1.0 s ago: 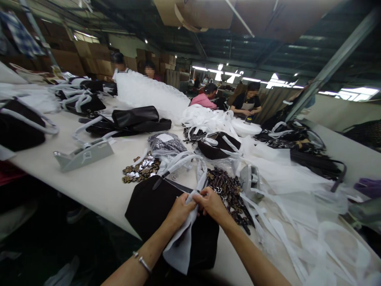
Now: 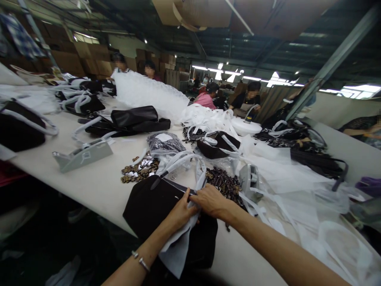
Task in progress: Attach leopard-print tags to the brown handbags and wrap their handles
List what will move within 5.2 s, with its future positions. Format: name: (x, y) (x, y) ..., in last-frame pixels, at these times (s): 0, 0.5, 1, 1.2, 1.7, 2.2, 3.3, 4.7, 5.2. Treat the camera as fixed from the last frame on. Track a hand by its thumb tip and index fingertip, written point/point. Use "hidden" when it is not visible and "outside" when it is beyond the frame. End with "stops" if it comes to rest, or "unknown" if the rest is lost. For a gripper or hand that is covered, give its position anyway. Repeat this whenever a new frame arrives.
white wrapping sheet: (180, 240) (179, 234) (177, 239) (179, 238) (180, 230) (180, 220) (176, 233) (178, 233) (179, 228)
left hand: (202, 205)/(189, 189) (198, 202)/(187, 187) (196, 208)/(190, 184) (191, 214)/(183, 188) (179, 232)/(181, 236) (172, 236)/(175, 238) (170, 237)/(170, 236) (178, 235)/(177, 237) (177, 237)/(177, 238)
right hand: (197, 204)/(194, 201) (201, 200)/(201, 210) (192, 199)/(191, 202) (193, 196)/(190, 198) (193, 194)/(188, 197) (192, 195)/(189, 196) (180, 208)/(180, 209) (254, 198)/(249, 195) (263, 184)/(263, 188)

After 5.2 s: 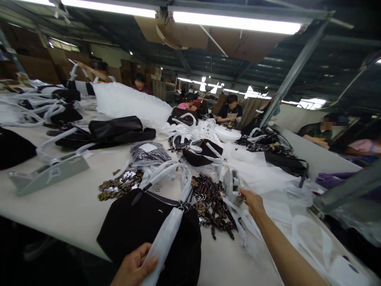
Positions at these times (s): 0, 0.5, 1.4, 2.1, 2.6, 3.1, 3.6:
dark brown handbag: (152, 234) (152, 234) (152, 234) (152, 234) (156, 237) (148, 224) (101, 110)
white wrapping sheet: (162, 245) (156, 254) (160, 254) (155, 264) (152, 238) (158, 230) (122, 126)
left hand: (159, 255)/(160, 257) (158, 251)/(159, 252) (160, 255)/(161, 255) (163, 255)/(160, 259) (137, 244)/(135, 227) (111, 223)/(109, 218) (19, 90)/(2, 89)
right hand: (242, 188)/(243, 191) (241, 210)/(244, 216) (163, 246)/(166, 239) (162, 241)/(154, 237) (199, 232)/(201, 241) unknown

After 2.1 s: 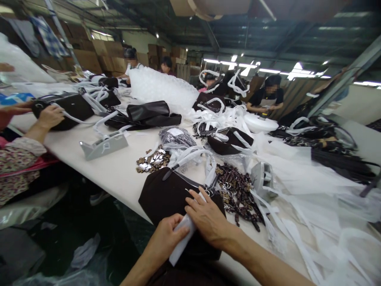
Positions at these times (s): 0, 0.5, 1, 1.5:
dark brown handbag: (179, 207) (185, 209) (179, 197) (142, 90)
white wrapping sheet: (186, 230) (182, 209) (188, 204) (159, 106)
left hand: (193, 225)/(189, 227) (170, 211)/(168, 198) (150, 189)/(148, 186) (85, 72)/(74, 72)
right hand: (192, 213)/(184, 209) (225, 215)/(225, 223) unknown

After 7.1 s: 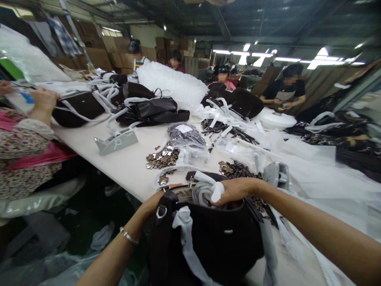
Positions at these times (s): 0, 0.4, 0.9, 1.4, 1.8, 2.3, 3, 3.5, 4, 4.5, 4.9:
dark brown handbag: (208, 238) (215, 235) (217, 236) (216, 230) (215, 225) (220, 226) (209, 226) (213, 218) (216, 217) (213, 223) (213, 223)
leopard-print tag with ring: hidden hidden hidden hidden hidden hidden hidden (268, 182) (280, 170) (284, 184) (267, 209)
right hand: (214, 209)/(215, 210) (213, 200)/(208, 199) (212, 198)/(206, 195) unknown

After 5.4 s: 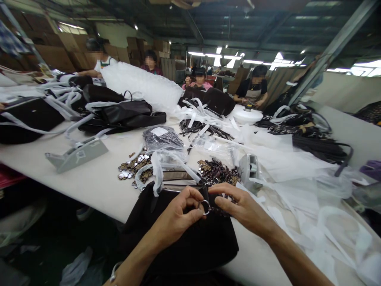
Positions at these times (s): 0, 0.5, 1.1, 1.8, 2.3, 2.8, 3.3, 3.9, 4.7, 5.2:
leopard-print tag with ring: (208, 210) (200, 212) (201, 214) (200, 211) (207, 210) (211, 204) (214, 202) (211, 201) (208, 203) (207, 202)
left hand: (205, 209)/(203, 201) (198, 210)/(196, 198) (199, 203)/(199, 204) (201, 198)/(197, 203) (205, 191)/(202, 198) (195, 187)/(193, 193) (210, 187)/(205, 190) (207, 186)/(204, 183) (204, 186)/(203, 184) (204, 189)/(204, 187)
right hand: (216, 199)/(212, 198) (202, 203)/(205, 210) (206, 199)/(207, 205) (205, 197)/(207, 203) (211, 192)/(212, 201) (206, 182)/(211, 191) (215, 182)/(217, 191) (212, 182)/(215, 190) (207, 185)/(207, 187) (209, 183)/(207, 186)

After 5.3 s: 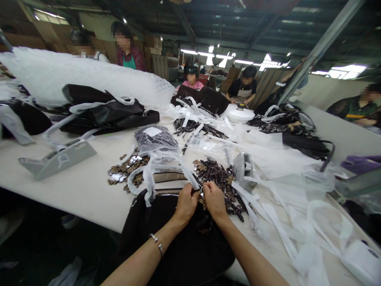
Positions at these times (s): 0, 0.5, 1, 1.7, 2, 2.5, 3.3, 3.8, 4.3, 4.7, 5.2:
left hand: (199, 191)/(200, 188) (200, 190)/(199, 188) (201, 190)/(200, 188) (200, 191)/(199, 189) (201, 192)/(200, 189) (203, 192)/(201, 190) (203, 192)/(201, 188) (203, 200)/(201, 191) (200, 197)/(201, 192) (201, 197)/(201, 192) (198, 195)/(199, 189)
right hand: (204, 185)/(202, 188) (207, 186)/(205, 190) (209, 185)/(208, 188) (208, 187)/(208, 190) (205, 188)/(206, 192) (202, 190)/(206, 195) (202, 193)/(201, 193) (206, 190)/(206, 189) (203, 195)/(204, 192) (201, 197)/(207, 195) (202, 198)/(207, 202)

